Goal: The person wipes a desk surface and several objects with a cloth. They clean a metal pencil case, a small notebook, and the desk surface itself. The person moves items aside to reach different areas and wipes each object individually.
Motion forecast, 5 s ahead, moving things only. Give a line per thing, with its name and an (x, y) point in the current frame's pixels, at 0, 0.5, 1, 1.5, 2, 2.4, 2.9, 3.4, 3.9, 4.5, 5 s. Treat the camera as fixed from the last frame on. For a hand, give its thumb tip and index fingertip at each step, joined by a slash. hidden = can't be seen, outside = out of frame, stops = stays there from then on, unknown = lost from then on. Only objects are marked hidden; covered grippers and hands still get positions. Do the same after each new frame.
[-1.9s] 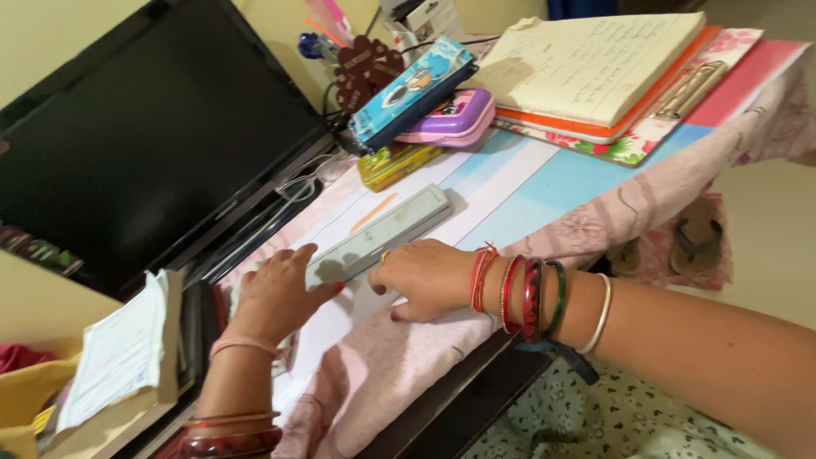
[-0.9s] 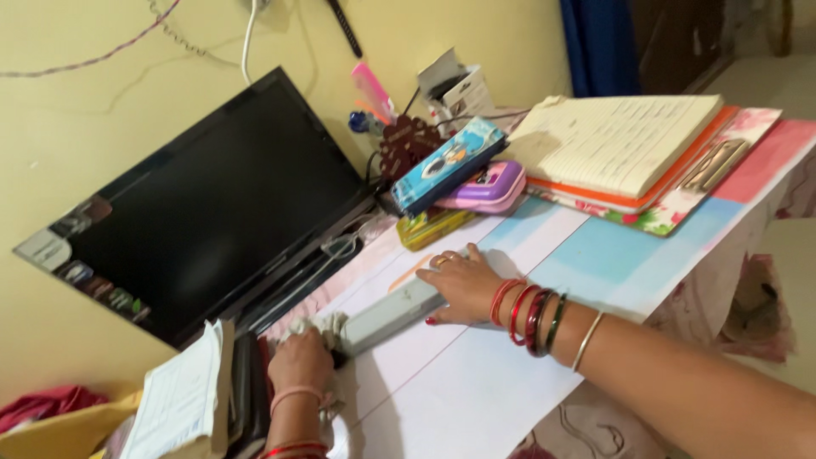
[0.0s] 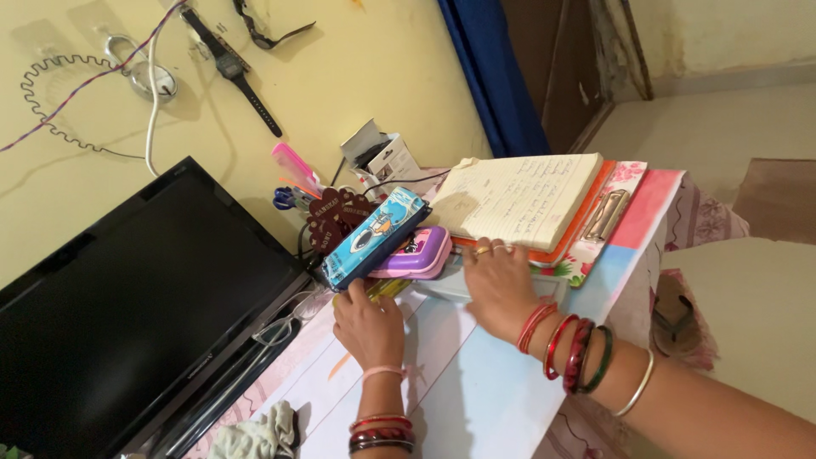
grey-white wiping cloth: (259, 436) (259, 436) (260, 457) outside outside (383, 350) (336, 338) (281, 375) outside (307, 411) (345, 377)
left hand: (382, 302)/(364, 287) (337, 307)/(322, 296) outside outside outside outside (247, 414)/(231, 406) (227, 391)/(220, 391) (255, 404)/(244, 418) (315, 361)/(300, 360) (384, 331)/(352, 320)
right hand: (478, 293)/(470, 247) (367, 337)/(353, 283) outside/(242, 437) outside outside (355, 393)/(353, 366) (321, 386)/(322, 354) (281, 454)/(276, 430) (305, 441)/(290, 442) (348, 301)/(347, 306) (354, 289)/(362, 295)

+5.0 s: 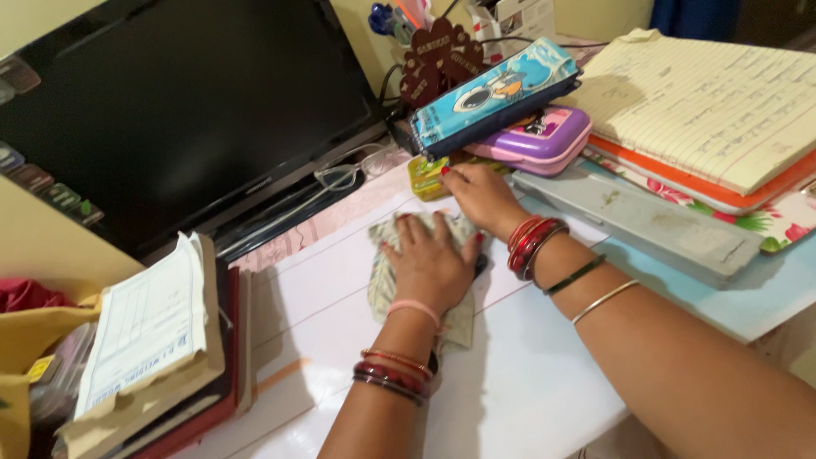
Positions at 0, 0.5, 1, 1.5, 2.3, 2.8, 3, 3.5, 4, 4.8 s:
grey-white wiping cloth: (418, 274) (371, 343) outside outside (493, 257) (464, 395) (375, 412) outside (296, 446) (296, 446)
small white receipt notebook: (147, 338) (147, 338) (147, 338) (147, 338) (147, 338) (147, 338) (147, 338) (147, 338) (180, 352) (249, 241)
left hand: (476, 237)/(435, 211) (413, 308)/(384, 270) (323, 425)/(313, 375) outside (475, 233)/(483, 207) (584, 419)/(558, 349) (438, 428)/(422, 378) outside (273, 417)/(226, 333) (198, 309)/(203, 257)
right hand: (446, 175)/(450, 186) (389, 278)/(385, 260) (310, 407)/(302, 340) outside/(279, 392) (416, 287)/(431, 227) (415, 354)/(417, 283) (405, 375)/(402, 310) (377, 417)/(394, 365) (329, 348)/(330, 328) (400, 229)/(351, 270)

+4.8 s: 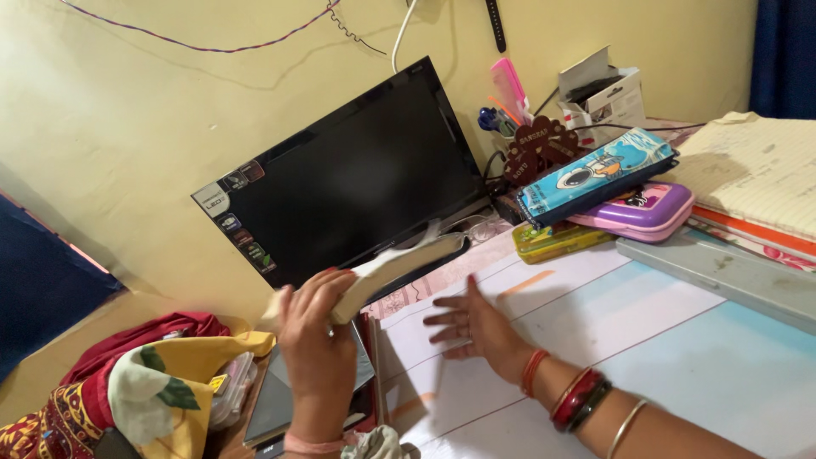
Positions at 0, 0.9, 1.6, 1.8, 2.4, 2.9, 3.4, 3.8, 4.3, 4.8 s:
grey-white wiping cloth: (380, 446) (380, 446) (383, 446) (395, 358) (410, 331) (411, 318) (423, 317) (397, 318) (417, 316) (449, 311)
small white receipt notebook: (370, 274) (456, 324) (468, 333) (478, 327) (496, 320) (503, 311) (490, 312) (471, 304) (478, 305) (465, 309)
left hand: (341, 313)/(350, 279) (400, 359)/(388, 335) (394, 426)/(388, 395) (383, 329)/(375, 303) (435, 296)/(413, 294) (449, 291)/(431, 284) (448, 288)/(435, 268) (412, 290)/(403, 276) (444, 294)/(429, 275) (470, 292)/(457, 270)
right hand: (471, 274)/(432, 305) (493, 289)/(489, 291) (468, 287)/(488, 271) (467, 286)/(489, 269) (473, 280)/(488, 268) (494, 267)/(491, 265) (477, 286)/(494, 278) (477, 281)/(496, 271) (485, 281)/(492, 275) (486, 281)/(492, 273)

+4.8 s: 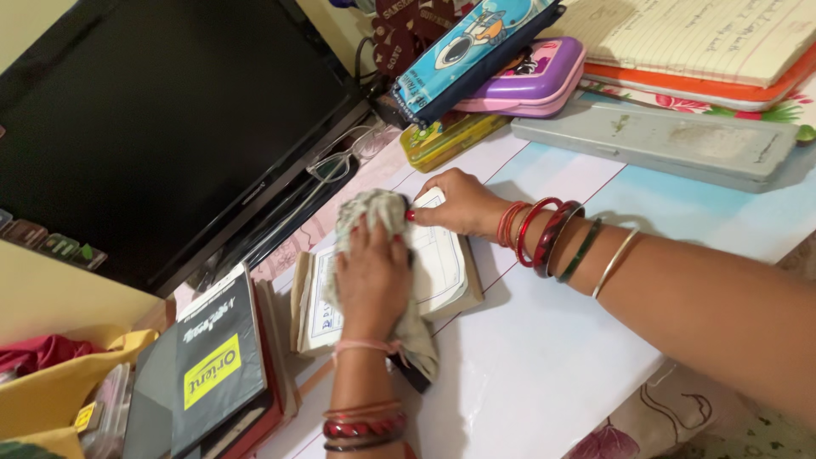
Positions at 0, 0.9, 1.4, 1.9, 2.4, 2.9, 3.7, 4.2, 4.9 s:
grey-white wiping cloth: (380, 261) (364, 267) (411, 258) (331, 291) (409, 269) (389, 269) (331, 275) (364, 263) (318, 313)
small white receipt notebook: (389, 274) (386, 280) (374, 285) (389, 277) (370, 286) (375, 281) (399, 275) (378, 290) (376, 278)
left hand: (398, 238)/(377, 212) (386, 243)/(366, 215) (436, 240)/(431, 217) (343, 253)/(314, 241) (422, 238)/(400, 211) (401, 245)/(378, 218) (323, 251)/(310, 252) (376, 245)/(359, 220) (294, 284)/(284, 297)
right hand: (414, 218)/(420, 206) (414, 210)/(427, 201) (412, 182)/(427, 194) (413, 234)/(424, 217) (430, 211)/(427, 207) (430, 207)/(418, 208) (408, 224)/(420, 209) (411, 322)/(395, 217) (401, 317)/(397, 223)

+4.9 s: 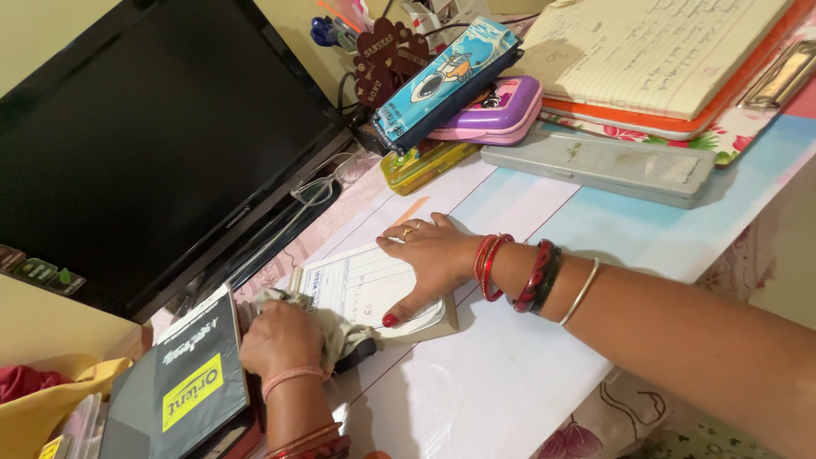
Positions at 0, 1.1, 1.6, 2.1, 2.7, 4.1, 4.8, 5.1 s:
grey-white wiping cloth: (312, 331) (364, 302) (335, 295) (315, 305) (205, 272) (319, 231) (275, 239) (288, 222)
small white receipt notebook: (370, 293) (382, 309) (395, 302) (380, 294) (351, 277) (357, 238) (354, 238) (346, 238)
left hand: (288, 305)/(277, 318) (371, 273)/(352, 249) (314, 274)/(303, 251) (278, 296)/(267, 275) (184, 310)/(154, 295) (327, 224)/(295, 208) (257, 245)/(251, 219) (280, 240)/(281, 214)
right hand: (396, 328)/(386, 240) (382, 237)/(389, 204) (433, 350)/(381, 265) (441, 354)/(386, 305) (383, 290)/(325, 247) (376, 254)/(370, 221) (381, 248)/(378, 213) (373, 247)/(384, 206)

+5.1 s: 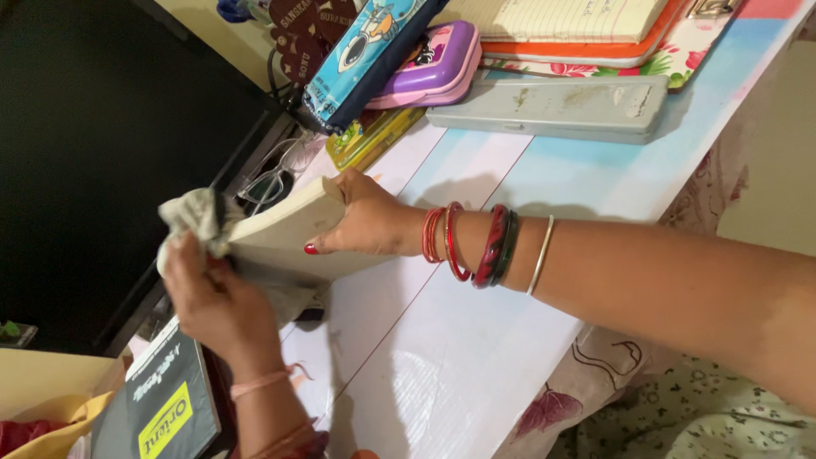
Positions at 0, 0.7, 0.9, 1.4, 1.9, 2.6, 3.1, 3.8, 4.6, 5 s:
grey-white wiping cloth: (210, 236) (189, 243) (259, 288) (315, 190) (262, 236) (244, 269) (182, 313) (132, 267) (69, 281) (86, 222)
small white receipt notebook: (281, 240) (277, 236) (268, 233) (300, 211) (321, 229) (306, 237) (225, 230) (224, 226) (214, 231) (239, 225)
left hand: (205, 256)/(199, 229) (199, 275)/(168, 248) (235, 280)/(224, 276) (349, 224)/(329, 208) (288, 239)/(269, 225) (243, 265)/(227, 262) (174, 273)/(159, 276) (155, 260)/(145, 241) (128, 290)/(90, 278) (136, 249)/(103, 223)
right hand: (310, 245)/(317, 199) (307, 245)/(303, 221) (303, 251)/(302, 221) (320, 149)/(316, 179) (319, 170)/(323, 180) (310, 201)/(311, 195) (293, 219)/(293, 201) (261, 259)/(250, 237) (280, 254)/(263, 220) (271, 254)/(266, 229)

